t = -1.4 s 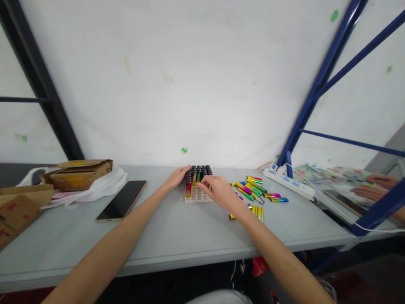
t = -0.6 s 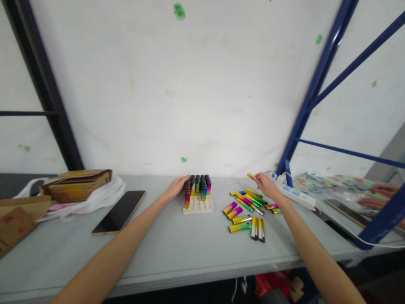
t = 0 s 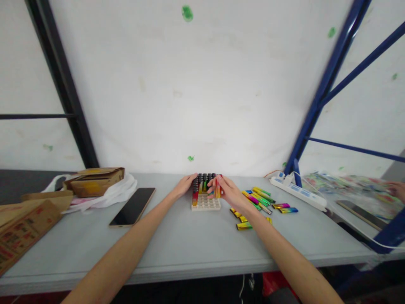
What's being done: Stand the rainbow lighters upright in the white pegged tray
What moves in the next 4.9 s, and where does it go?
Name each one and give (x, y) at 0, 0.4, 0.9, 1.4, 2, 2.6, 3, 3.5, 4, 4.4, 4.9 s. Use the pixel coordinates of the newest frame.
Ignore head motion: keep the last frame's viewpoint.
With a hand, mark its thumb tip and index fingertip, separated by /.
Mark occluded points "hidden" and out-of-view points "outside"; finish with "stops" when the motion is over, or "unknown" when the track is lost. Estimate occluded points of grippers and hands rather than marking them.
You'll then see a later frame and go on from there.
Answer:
red and gold lighter: (218, 189) (217, 194) (211, 194) (198, 201) (195, 201) stops
magenta and gold lighter: (251, 198) (251, 198) (251, 198) (251, 198) (251, 198) (252, 199) (243, 183) (223, 177) (217, 187) (222, 190) (223, 182)
right hand: (219, 175)/(214, 185) (209, 191)/(215, 202) (207, 192)/(209, 200) (200, 195)/(201, 201) (195, 200)/(198, 201) (246, 194)/(245, 191) (242, 182)/(237, 180) (221, 175)/(221, 176) (215, 181)/(215, 190) (215, 189)/(222, 197) (219, 182)/(220, 189)

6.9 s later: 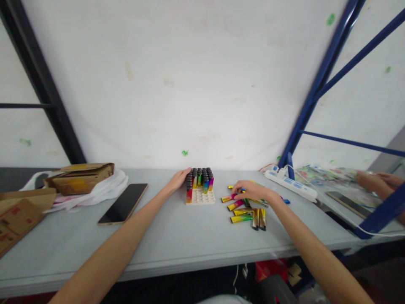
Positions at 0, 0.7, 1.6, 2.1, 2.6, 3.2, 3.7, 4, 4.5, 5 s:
magenta and gold lighter: (228, 198) (220, 179) (218, 184) (221, 180) (220, 184) (214, 185) (213, 186) stops
right hand: (236, 197)/(233, 194) (218, 171)/(216, 174) (212, 183)/(217, 192) (215, 178)/(218, 187) (214, 183)/(219, 191) (213, 184)/(216, 189) (211, 186)/(214, 188) (212, 188)/(214, 189) (230, 190)/(231, 193) (238, 203)/(236, 201)

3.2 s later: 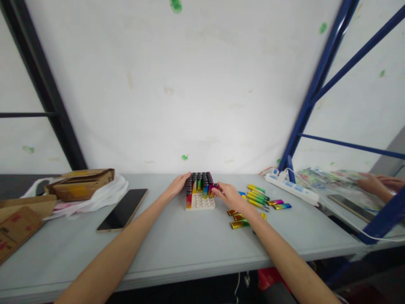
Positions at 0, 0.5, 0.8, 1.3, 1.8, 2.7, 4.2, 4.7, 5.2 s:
magenta and gold lighter: (235, 209) (235, 209) (235, 209) (235, 209) (232, 206) (221, 184) (213, 192) stops
blue and gold lighter: (242, 193) (242, 193) (242, 193) (242, 193) (242, 193) (242, 193) (242, 193) (235, 192) (229, 178)
right hand: (213, 189)/(216, 193) (211, 190)/(214, 192) (211, 193)/(214, 193) (230, 194)/(231, 197) (238, 208)/(236, 205) (214, 180)/(218, 191) (213, 192)/(216, 193) (240, 193)/(238, 190) (234, 177)/(233, 185)

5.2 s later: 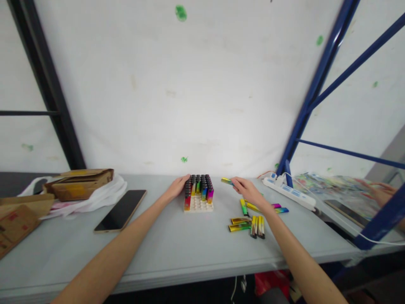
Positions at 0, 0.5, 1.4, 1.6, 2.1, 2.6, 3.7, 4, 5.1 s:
blue and gold lighter: (228, 182) (210, 193) (209, 195) (209, 194) (206, 193) (204, 196) stops
green and gold lighter: hidden hidden hidden hidden hidden hidden (258, 202) (258, 202) (207, 190)
right hand: (233, 181)/(232, 189) (211, 178)/(207, 187) (208, 188)/(211, 199) (209, 182)/(208, 198) (205, 190)/(206, 187) (206, 196)/(206, 192) (257, 198)/(257, 195) (257, 202)/(257, 202) (203, 187)/(208, 197)

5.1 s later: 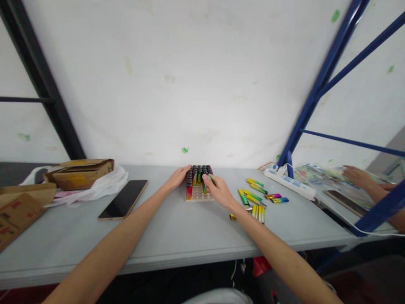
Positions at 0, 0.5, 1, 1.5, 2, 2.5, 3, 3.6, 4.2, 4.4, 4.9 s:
green and gold lighter: (208, 180) (210, 184) (211, 185) (203, 180) (200, 179) stops
green and gold lighter: (243, 197) (243, 197) (243, 197) (243, 197) (243, 197) (243, 197) (243, 197) (243, 197) (240, 193) (232, 175) (222, 172)
right hand: (204, 176)/(208, 186) (204, 184)/(210, 192) (204, 186)/(209, 192) (201, 173)/(202, 176) (199, 175)/(199, 172) (198, 178)/(201, 178) (223, 160)/(224, 165) (234, 187)/(238, 187) (237, 192)/(236, 188) (230, 180)/(228, 179) (220, 168)/(218, 171)

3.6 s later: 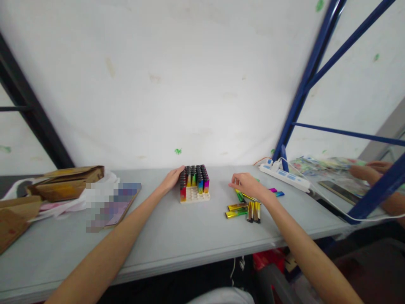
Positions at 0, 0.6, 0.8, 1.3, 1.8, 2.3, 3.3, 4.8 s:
green and gold lighter: (240, 196) (236, 190) (226, 174) (215, 171) (217, 171) (217, 177) (193, 178) (194, 182)
green and gold lighter: (236, 214) (236, 214) (236, 214) (236, 214) (236, 214) (236, 214) (236, 214) (239, 223)
right hand: (230, 185)/(234, 185) (233, 190)/(232, 185) (225, 178)/(224, 178) (213, 168)/(213, 171) (211, 168)/(215, 178) (210, 174)/(216, 184) (191, 173)/(193, 174) (245, 204)/(240, 201)

